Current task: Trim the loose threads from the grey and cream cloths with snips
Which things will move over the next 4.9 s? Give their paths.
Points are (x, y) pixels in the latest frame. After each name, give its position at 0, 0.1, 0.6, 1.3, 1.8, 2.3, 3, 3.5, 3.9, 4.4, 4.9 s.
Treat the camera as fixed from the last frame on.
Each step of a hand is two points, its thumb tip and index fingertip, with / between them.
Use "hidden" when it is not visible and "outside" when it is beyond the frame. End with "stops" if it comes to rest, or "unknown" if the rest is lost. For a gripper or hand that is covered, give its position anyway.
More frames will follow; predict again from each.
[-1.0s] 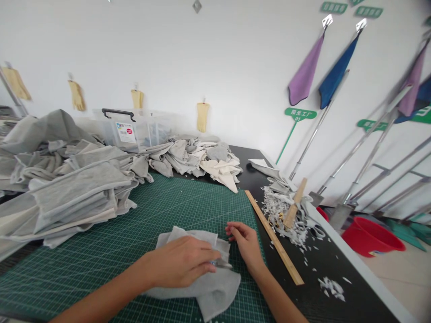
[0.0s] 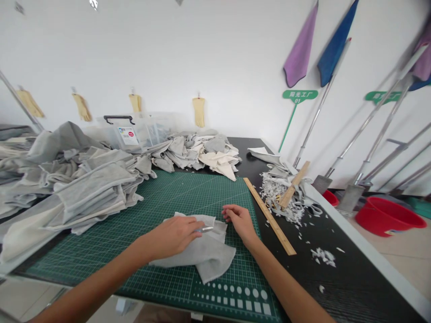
blue thread snips: (202, 230) (206, 235) (203, 236) (204, 251) (205, 233) (200, 241) (201, 244) (194, 248) (199, 243) (175, 234) (127, 222)
large light grey cloth: (199, 248) (199, 248) (199, 248) (199, 248) (199, 248) (199, 248) (199, 248) (199, 248) (199, 248) (199, 248) (180, 243)
left hand: (202, 236)/(209, 228) (204, 239)/(210, 233) (201, 240)/(208, 233) (201, 255)/(209, 249) (202, 243)/(210, 230) (200, 246)/(206, 237) (204, 249)/(211, 236) (193, 253)/(201, 246) (199, 252)/(207, 238) (171, 243)/(182, 230) (130, 224)/(137, 216)
right hand: (227, 210)/(222, 208) (226, 210)/(222, 209) (226, 211)/(222, 209) (228, 210)/(224, 207) (227, 210)/(223, 207) (227, 209)/(223, 207) (227, 209)/(223, 206) (227, 209)/(223, 206) (227, 210)/(223, 206) (226, 209)/(223, 206) (191, 267)/(191, 221)

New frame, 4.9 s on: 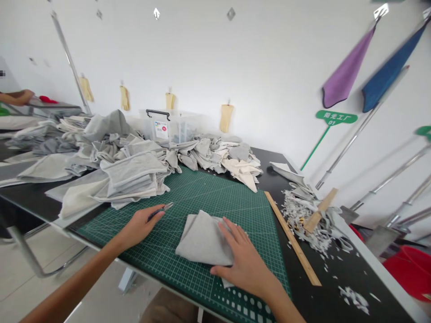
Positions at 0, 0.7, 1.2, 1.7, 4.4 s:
blue thread snips: (162, 209) (153, 212) (151, 211) (149, 211) (195, 188)
large light grey cloth: (205, 240) (235, 212) (194, 147) (143, 165) (143, 165)
grey cloth piece: (240, 152) (240, 152) (240, 152) (240, 152) (258, 147)
left hand: (165, 211)/(169, 205) (156, 213)/(163, 207) (152, 213)/(160, 207) (151, 212)/(159, 206) (198, 183)/(205, 190)
right hand: (219, 267)/(222, 222) (245, 214)/(238, 202) (195, 139)/(192, 135) (171, 160)/(174, 151) (260, 129)/(258, 133)

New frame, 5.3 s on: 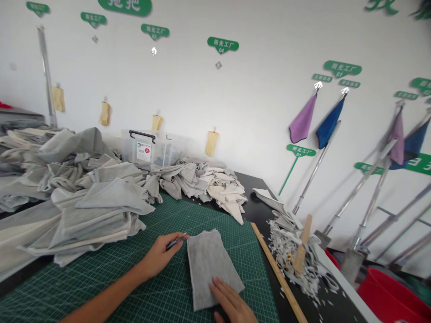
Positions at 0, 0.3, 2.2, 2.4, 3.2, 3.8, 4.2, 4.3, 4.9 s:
blue thread snips: (178, 240) hidden (231, 257) (232, 256) (236, 252) (233, 255) (224, 248) (224, 257) (163, 262)
grey cloth piece: (210, 266) (213, 269) (206, 248) (206, 248) (206, 248) (206, 248) (206, 248) (206, 248) (204, 261)
right hand: (218, 315)/(209, 286) (237, 278)/(230, 264) unknown

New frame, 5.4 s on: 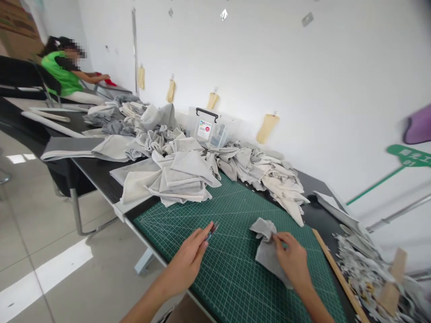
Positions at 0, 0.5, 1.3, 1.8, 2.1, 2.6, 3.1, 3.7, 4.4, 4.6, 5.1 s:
blue thread snips: (210, 233) (208, 229) hidden hidden hidden (206, 244) (300, 255) (296, 258) (298, 258) (299, 260) (303, 258)
grey cloth piece: (269, 249) (194, 168) stops
small light grey cloth: hidden (242, 154) (242, 154) (243, 152) (269, 137) (273, 240) (301, 290) (271, 247) stops
right hand: (277, 234)/(272, 237) (202, 151)/(204, 147) (267, 184)/(267, 181) (247, 155)/(248, 155) (278, 133)/(278, 134) (292, 239)/(285, 234) (314, 273)/(302, 258) (301, 260)/(292, 249) (300, 259)/(295, 263) (300, 259)/(294, 262) (303, 259)/(295, 256)

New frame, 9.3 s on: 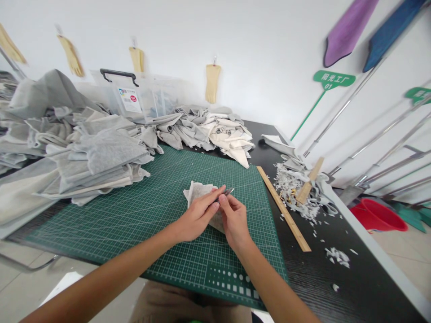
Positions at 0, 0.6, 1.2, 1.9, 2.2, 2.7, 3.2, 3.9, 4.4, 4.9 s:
right hand: (221, 197)/(217, 195) (221, 196)/(217, 194) (221, 197)/(217, 195) (221, 197)/(217, 192) (224, 196)/(220, 194) (230, 193)/(227, 189) stops

